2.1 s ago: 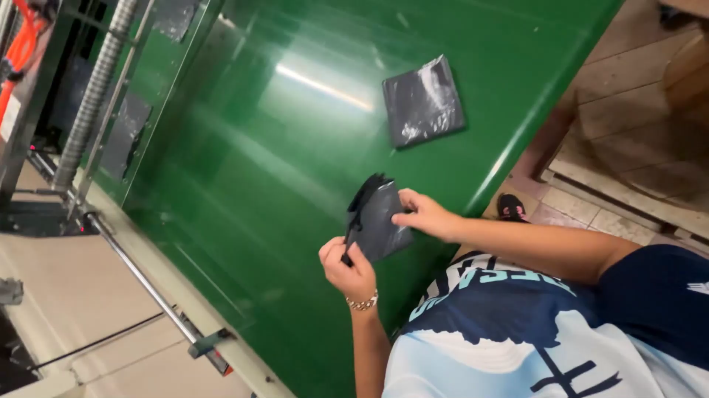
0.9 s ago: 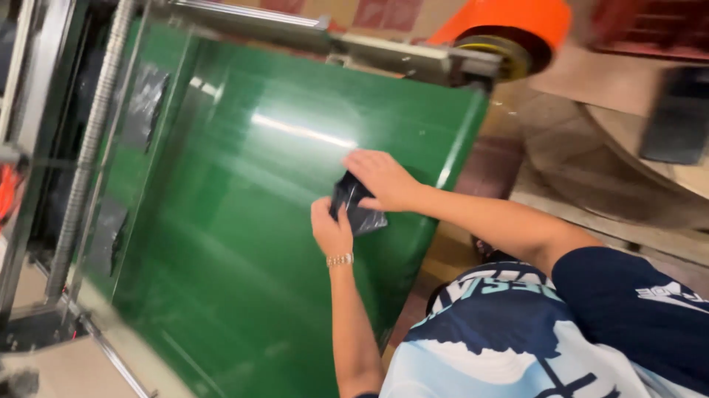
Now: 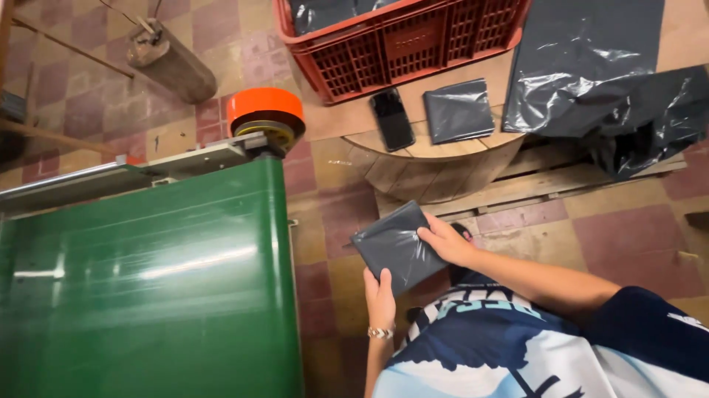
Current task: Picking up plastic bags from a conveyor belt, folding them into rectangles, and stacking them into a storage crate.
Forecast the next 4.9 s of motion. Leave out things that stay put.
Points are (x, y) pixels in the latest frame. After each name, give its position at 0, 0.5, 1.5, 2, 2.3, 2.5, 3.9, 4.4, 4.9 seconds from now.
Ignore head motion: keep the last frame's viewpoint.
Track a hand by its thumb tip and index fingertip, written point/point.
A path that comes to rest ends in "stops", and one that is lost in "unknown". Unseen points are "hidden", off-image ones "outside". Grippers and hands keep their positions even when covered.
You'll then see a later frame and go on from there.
black plastic bag: (399, 247) (461, 137) (448, 122) (448, 122) hidden hidden hidden hidden hidden
black plastic bag: outside outside outside outside outside outside (201, 312) (205, 293) (153, 307)
left hand: (384, 271)/(379, 260) (442, 153)/(443, 152) (443, 224)/(434, 226) (410, 319)/(402, 321) (394, 395)/(388, 396) outside (241, 318)/(217, 322) (244, 274)/(214, 274) (184, 310)/(206, 286)
right hand: (418, 228)/(408, 218) (490, 114)/(483, 104) (429, 132)/(419, 103) (385, 231)/(376, 223) (349, 378)/(345, 375) (341, 385)/(336, 383) (265, 245)/(256, 217) (285, 228)/(299, 223) (175, 255)/(186, 257)

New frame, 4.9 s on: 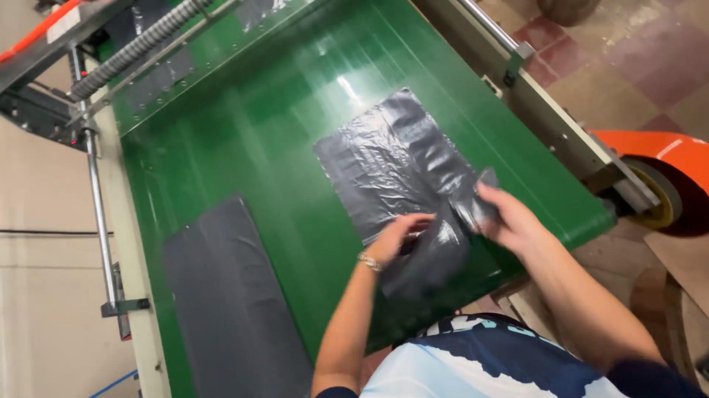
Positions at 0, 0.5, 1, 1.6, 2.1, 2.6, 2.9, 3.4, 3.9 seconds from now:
black plastic bag: (404, 188) (396, 170) (400, 168) (398, 181) (401, 179) (397, 184) (409, 188) (426, 199) (422, 198)
left hand: (408, 212)/(435, 215) (349, 181)/(339, 183) (367, 167)/(354, 162) (327, 197)/(342, 192) (407, 187)/(389, 166) (386, 231)/(375, 212) (398, 239)/(391, 237) (396, 198)/(388, 206) (360, 302)/(333, 286)
right hand: (471, 183)/(467, 188) (408, 104)/(410, 99) (405, 120)/(405, 106) (455, 164)/(446, 162) (367, 196)/(361, 162) (425, 160)/(421, 133) (403, 238)/(389, 221) (444, 204)/(440, 205) (397, 283)/(389, 271)

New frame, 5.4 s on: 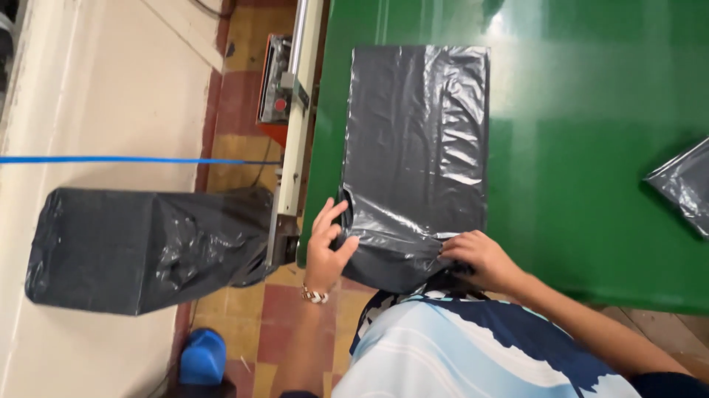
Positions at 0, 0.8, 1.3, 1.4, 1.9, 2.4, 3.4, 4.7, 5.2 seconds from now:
black plastic bag: (415, 166) (421, 119) (421, 122) (421, 120) (407, 143) (414, 142) (434, 171) (692, 223) (701, 178)
left hand: (356, 237)/(343, 244) (374, 102)/(363, 80) (427, 104)/(427, 99) (409, 90)/(415, 89) (345, 114)/(338, 108) (404, 142)/(396, 110) (408, 141)/(414, 173) (691, 201)/(682, 179) (686, 155)/(675, 139)
right hand: (449, 271)/(441, 256) (476, 69)/(498, 58) (463, 68)/(470, 56) (460, 69)/(466, 45) (462, 164)/(459, 158) (414, 151)/(415, 122) (440, 206)/(436, 206) outside outside

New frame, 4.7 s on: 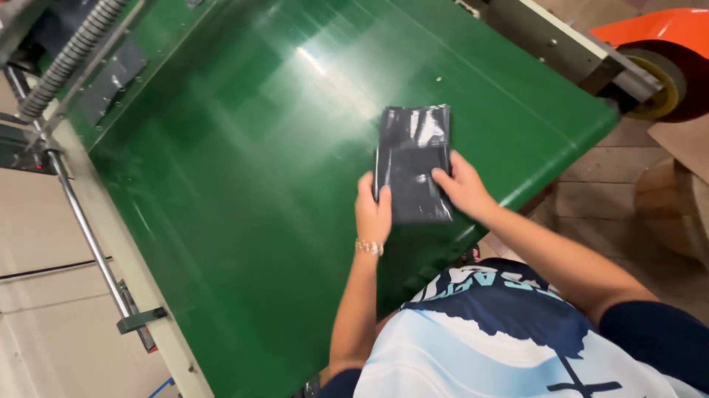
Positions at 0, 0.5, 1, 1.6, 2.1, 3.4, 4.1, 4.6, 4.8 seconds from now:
black plastic bag: (414, 185) (411, 139) (434, 143) (434, 274) (563, 305) outside outside stops
left hand: (384, 185)/(372, 173) (388, 132)/(374, 128) (421, 153)/(411, 140) (400, 289)/(365, 268) (549, 329)/(546, 323) outside (684, 342)/(675, 337) (491, 349)/(487, 344) (474, 351)/(469, 343)
right hand: (434, 168)/(435, 163) (434, 122)/(442, 110) (433, 148)/(439, 89) (450, 275)/(449, 272) (632, 323)/(627, 319) outside outside (644, 289)/(647, 275) (507, 318)/(506, 316)

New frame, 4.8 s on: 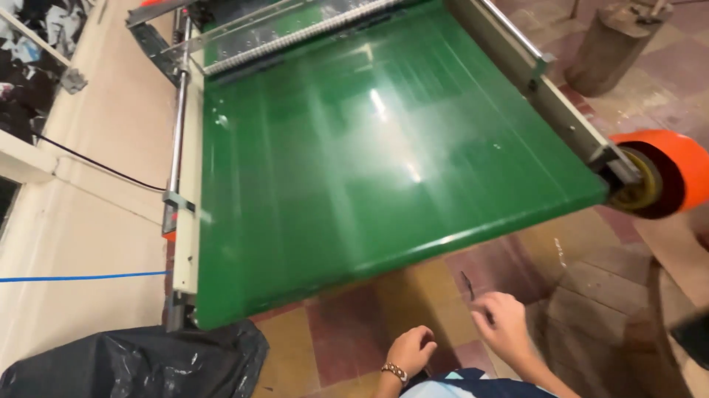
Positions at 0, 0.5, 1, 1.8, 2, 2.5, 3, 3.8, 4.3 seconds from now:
black plastic bag: (360, 11) (360, 11) (360, 11) (429, 166) (432, 174) (445, 167) (434, 169) (431, 155) (436, 150)
left hand: (433, 345)/(431, 340) (382, 335)/(382, 330) (387, 318)/(387, 313) (435, 186)/(415, 170) (441, 194)/(438, 191) (454, 211)/(447, 205) (436, 193)/(422, 165) (426, 260)/(435, 223) (412, 237)/(414, 232)
right hand: (475, 312)/(474, 311) (437, 262)/(438, 259) (474, 240)/(479, 232) (491, 164)/(501, 148) (504, 164)/(497, 154) (533, 177)/(538, 180) (505, 201)/(532, 194) (496, 210)/(516, 201) (514, 188)/(504, 174)

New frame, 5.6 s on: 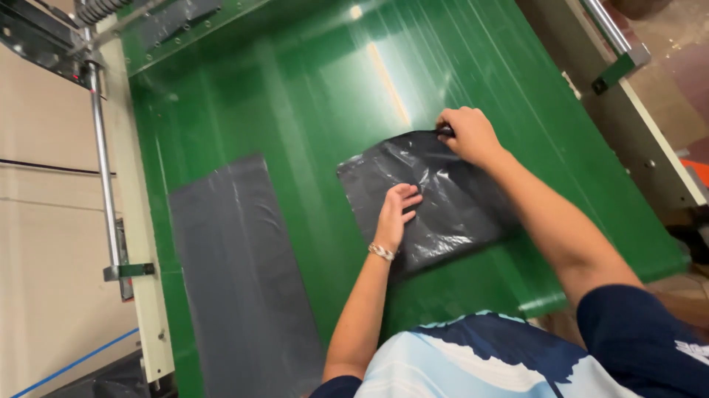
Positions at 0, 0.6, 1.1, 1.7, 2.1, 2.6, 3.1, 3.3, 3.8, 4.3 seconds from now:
black plastic bag: (427, 201) (435, 222) (443, 221) (454, 244) (467, 225) (455, 231) stops
black plastic bag: (244, 282) (244, 282) (244, 282) (244, 282) (244, 282) (244, 282) (239, 280) (243, 269) (261, 215) (269, 215)
left hand: (385, 189)/(406, 186) (363, 231)/(348, 221) (438, 261)/(408, 219) (441, 258)/(441, 271) (437, 220)/(422, 216) (288, 354)/(276, 359) (210, 370)/(216, 370) (187, 336)/(217, 342) (157, 224)/(179, 228) (184, 219)/(169, 219)
right hand: (443, 139)/(443, 128) (503, 236)/(498, 227) (444, 214)/(453, 178) (467, 291)/(446, 271) (495, 248)/(489, 235) (372, 369)/(345, 363) (287, 394)/(283, 386) (281, 363)/(274, 359) (234, 173)/(239, 161) (258, 167)/(261, 148)

